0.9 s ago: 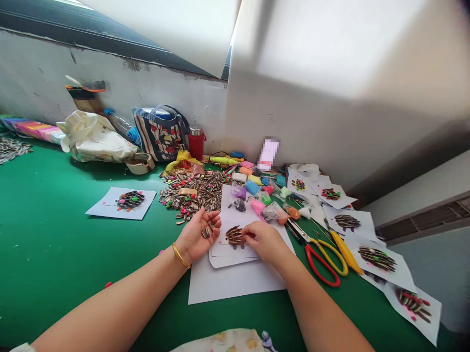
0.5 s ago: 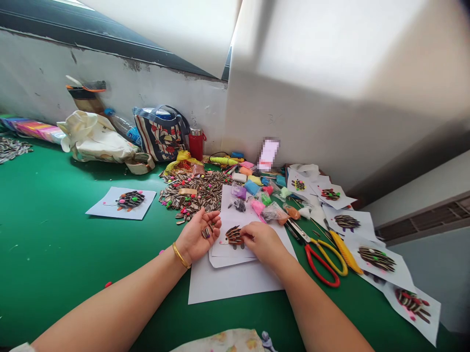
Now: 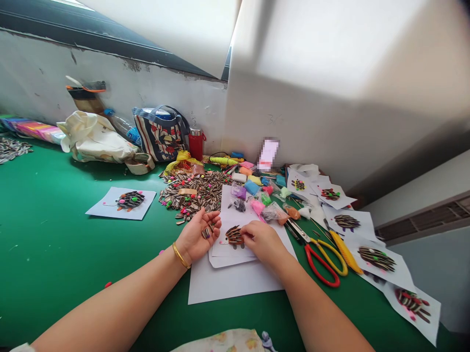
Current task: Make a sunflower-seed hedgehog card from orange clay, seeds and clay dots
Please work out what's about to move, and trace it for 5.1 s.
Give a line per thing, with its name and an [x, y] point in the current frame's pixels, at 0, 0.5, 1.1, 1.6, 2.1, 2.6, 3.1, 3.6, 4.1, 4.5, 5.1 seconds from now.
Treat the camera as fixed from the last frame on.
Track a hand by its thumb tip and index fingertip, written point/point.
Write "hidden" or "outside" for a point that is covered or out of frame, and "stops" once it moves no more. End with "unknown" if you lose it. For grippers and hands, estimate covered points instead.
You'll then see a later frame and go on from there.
small bunch of striped sunflower seeds: [207, 232] [206, 232] [207, 233] [214, 243] [206, 235] [206, 236] [206, 236] [206, 237] [206, 235] [213, 241] hidden
single sunflower seed: hidden hidden hidden hidden [251, 223] [244, 235] [242, 236] [241, 236] hidden hidden hidden
left hand: [206, 209]/[217, 213] [206, 209]/[217, 212] [204, 207]/[217, 210] [213, 210]/[235, 216] [209, 209]/[218, 217] [210, 210]/[219, 218] [210, 210]/[219, 218] [211, 210]/[219, 218] [207, 208]/[217, 214] [207, 209]/[227, 213] [236, 229]/[231, 238]
right hand: [245, 235]/[240, 238] [244, 235]/[239, 237] [245, 231]/[241, 233] [229, 240]/[220, 234] [255, 227]/[249, 223] [249, 237]/[245, 240] [248, 238]/[243, 241] [246, 238]/[243, 242] [246, 234]/[245, 238] [220, 249]/[215, 239] [238, 231]/[238, 237]

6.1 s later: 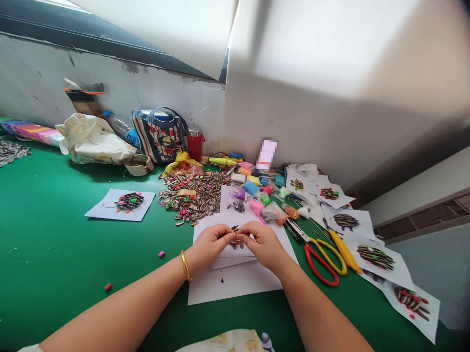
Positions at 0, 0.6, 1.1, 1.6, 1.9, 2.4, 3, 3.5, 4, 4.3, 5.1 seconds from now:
single sunflower seed: [236, 232] [243, 238] [241, 239] [241, 238] [241, 239] hidden hidden hidden hidden hidden hidden
single sunflower seed: hidden hidden hidden hidden hidden hidden [258, 215] [252, 216] [249, 220] stops
left hand: [237, 234]/[237, 241] [226, 221]/[228, 230] [226, 221]/[227, 230] [226, 220]/[227, 230] [222, 216]/[224, 225] [209, 210]/[232, 214] [208, 207]/[214, 206] [210, 208]/[204, 199] [206, 202]/[202, 201] [228, 226]/[225, 228] [257, 286]/[267, 282]
right hand: [240, 234]/[237, 238] [250, 240]/[246, 242] [249, 241]/[244, 244] [248, 240]/[243, 244] [248, 239]/[242, 241] [218, 249]/[214, 240] [258, 216]/[256, 212] [253, 221]/[249, 214] [252, 222]/[248, 219] stops

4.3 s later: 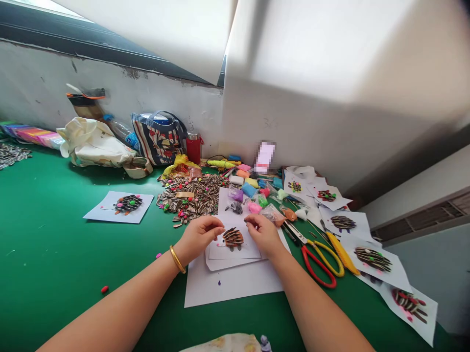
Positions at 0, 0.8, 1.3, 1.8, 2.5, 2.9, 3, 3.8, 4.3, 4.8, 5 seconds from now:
single sunflower seed: [245, 221] [243, 222] [232, 230] [242, 223] [240, 230] [239, 230] [239, 230] hidden hidden hidden hidden
left hand: [225, 228]/[223, 230] [253, 288]/[263, 284] [231, 231]/[231, 233] [231, 243]/[230, 221] [230, 260]/[232, 220] [230, 260]/[232, 221] [229, 260]/[232, 221] [241, 248]/[238, 226] [240, 247]/[237, 225] [209, 199]/[209, 198] [203, 186]/[199, 186]
right hand: [250, 224]/[244, 220] [248, 225]/[243, 222] [240, 233]/[234, 232] [247, 226]/[245, 226] [243, 228]/[241, 231] [243, 228]/[240, 231] [243, 228]/[240, 231] [243, 228]/[239, 231] [242, 227]/[239, 230] [249, 222]/[245, 224] [248, 223]/[245, 226]

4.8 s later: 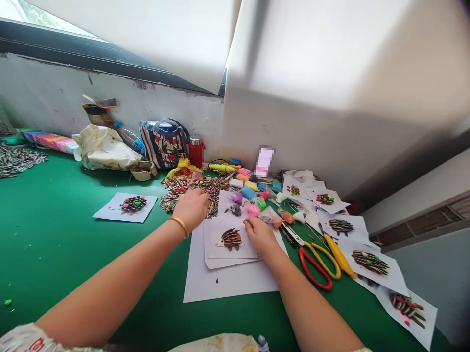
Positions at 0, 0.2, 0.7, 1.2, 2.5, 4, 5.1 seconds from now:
handful of striped sunflower seeds: hidden hidden hidden [187, 183] [219, 225] [212, 229] [215, 239]
small red clay dot: hidden hidden hidden hidden hidden [208, 250] [218, 256]
left hand: [209, 201]/[209, 201] [204, 189]/[200, 188] [206, 184]/[205, 185] [187, 171]/[187, 173] [226, 208]/[225, 211] [215, 214]/[220, 222] [217, 224]/[221, 226]
right hand: [247, 223]/[244, 226] [246, 224]/[243, 228] [245, 226]/[242, 229] [245, 226]/[242, 229] [231, 221]/[232, 224] [218, 270]/[222, 275] [227, 241]/[217, 236]

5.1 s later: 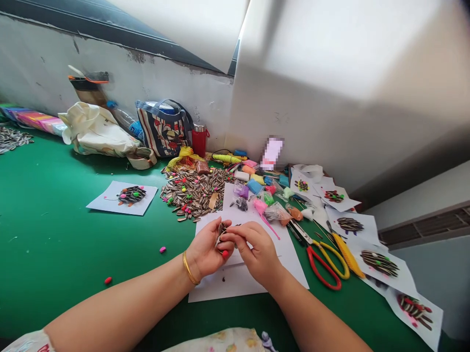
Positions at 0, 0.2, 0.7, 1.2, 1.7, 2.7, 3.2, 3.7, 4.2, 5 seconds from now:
small red clay dot: [225, 253] [226, 249] [236, 235] [230, 246] [224, 259] hidden hidden hidden hidden hidden
single sunflower seed: hidden hidden hidden hidden hidden hidden hidden hidden [245, 226] [251, 219]
left hand: [223, 219]/[228, 222] [220, 216]/[226, 218] [221, 214]/[226, 217] [242, 228]/[237, 236] [229, 214]/[227, 223] [218, 212]/[234, 210] [222, 214]/[240, 216] [223, 214]/[241, 216] [235, 223]/[238, 230] [225, 210]/[225, 215]
right hand: [237, 239]/[226, 233] [228, 251]/[226, 245] [237, 239]/[236, 238] [243, 236]/[239, 235] [226, 263]/[220, 264] [242, 233]/[236, 231] [239, 231]/[231, 227] [234, 238]/[235, 237] [247, 225]/[244, 231] [255, 218]/[253, 218]

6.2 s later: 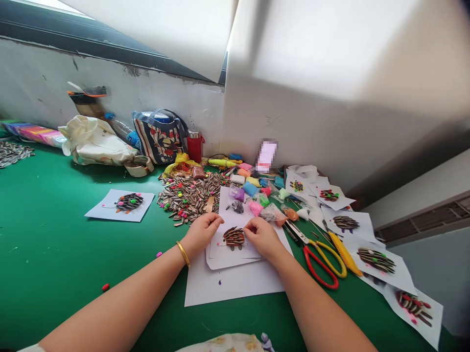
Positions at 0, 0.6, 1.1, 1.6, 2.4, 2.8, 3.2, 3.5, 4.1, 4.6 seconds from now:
left hand: [223, 219]/[224, 225] [223, 220]/[224, 225] [222, 220]/[224, 225] [222, 220]/[224, 225] [224, 223]/[227, 228] [223, 225]/[229, 227] [223, 230]/[234, 225] [224, 232]/[235, 226] [223, 224]/[230, 222] [220, 216]/[224, 221]
right hand: [246, 230]/[245, 233] [245, 231]/[245, 233] [244, 231]/[243, 234] [247, 230]/[241, 224] [245, 232]/[244, 234] [244, 231]/[242, 234] [244, 231]/[242, 233] [244, 230]/[242, 232] [248, 226]/[245, 229] [249, 226]/[245, 227]

